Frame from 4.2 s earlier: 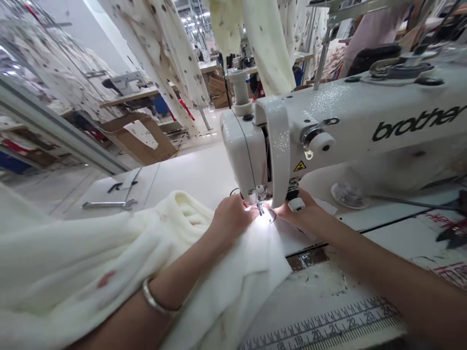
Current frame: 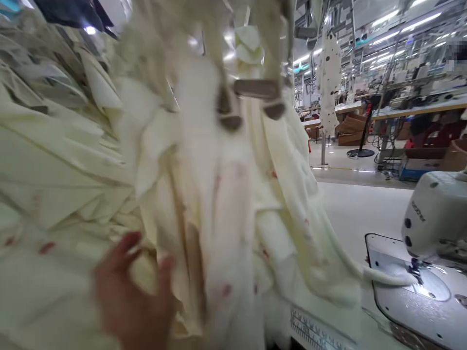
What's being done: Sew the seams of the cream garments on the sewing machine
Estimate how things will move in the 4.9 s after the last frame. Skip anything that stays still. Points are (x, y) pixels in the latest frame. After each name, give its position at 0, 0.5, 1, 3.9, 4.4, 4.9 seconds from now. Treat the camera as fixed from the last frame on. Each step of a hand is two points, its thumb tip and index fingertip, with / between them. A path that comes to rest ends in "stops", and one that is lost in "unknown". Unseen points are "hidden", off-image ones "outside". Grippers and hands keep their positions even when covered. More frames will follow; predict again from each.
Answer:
cream fleece garment with pink print: (208, 224) (176, 265) outside (319, 238) (290, 223) (270, 212)

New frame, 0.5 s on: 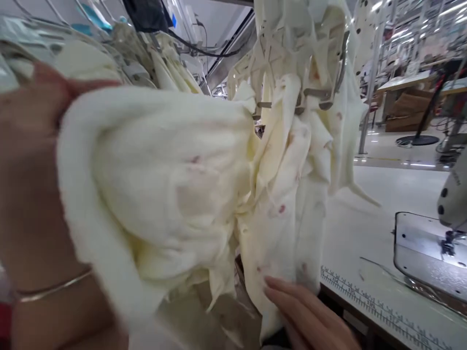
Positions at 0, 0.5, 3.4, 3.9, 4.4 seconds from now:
cream fleece garment with pink print: (230, 195) (197, 227) (339, 199) (313, 189) (294, 181)
right hand: (263, 315)/(244, 285) (282, 294)/(265, 307) outside unknown

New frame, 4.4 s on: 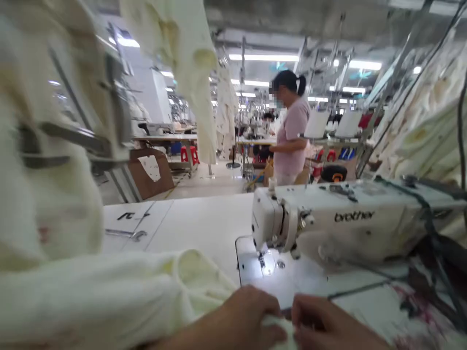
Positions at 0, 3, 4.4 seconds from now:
cream fleece garment with pink print: (124, 297) (165, 286) (181, 275)
left hand: (280, 333)/(280, 323) (259, 257)/(258, 260) (254, 249)/(254, 250)
right hand: (298, 335)/(301, 335) (297, 272)/(283, 269) (279, 292)/(268, 282)

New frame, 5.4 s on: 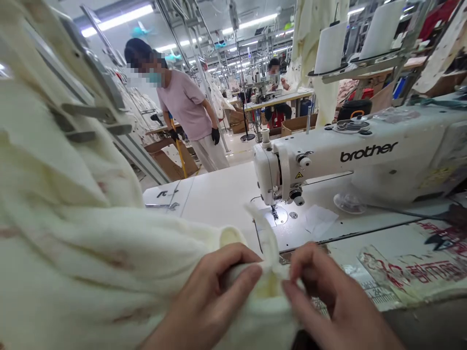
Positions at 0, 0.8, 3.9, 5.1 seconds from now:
cream fleece garment with pink print: (124, 272) (177, 248) (189, 232) (136, 255)
left hand: (263, 274)/(263, 281) (299, 249)/(291, 248) unknown
right hand: (287, 279)/(290, 286) (321, 265)/(315, 278) (282, 210)/(282, 215) unknown

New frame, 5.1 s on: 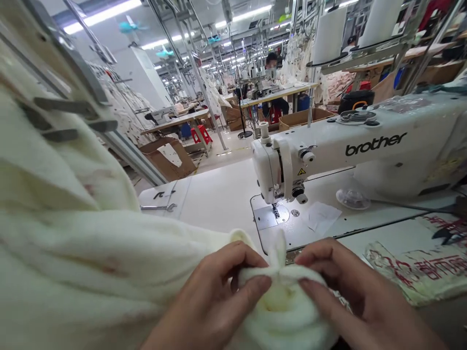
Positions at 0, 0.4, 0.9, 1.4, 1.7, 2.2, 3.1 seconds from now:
cream fleece garment with pink print: (124, 267) (131, 272) (118, 278) (126, 273) (161, 264) (195, 253) (188, 233)
left hand: (271, 279)/(264, 278) (273, 265)/(267, 269) (279, 264)/(272, 272) (279, 273)/(282, 276) (309, 257)/(296, 260) (325, 271)/(322, 274) (272, 219)/(268, 223)

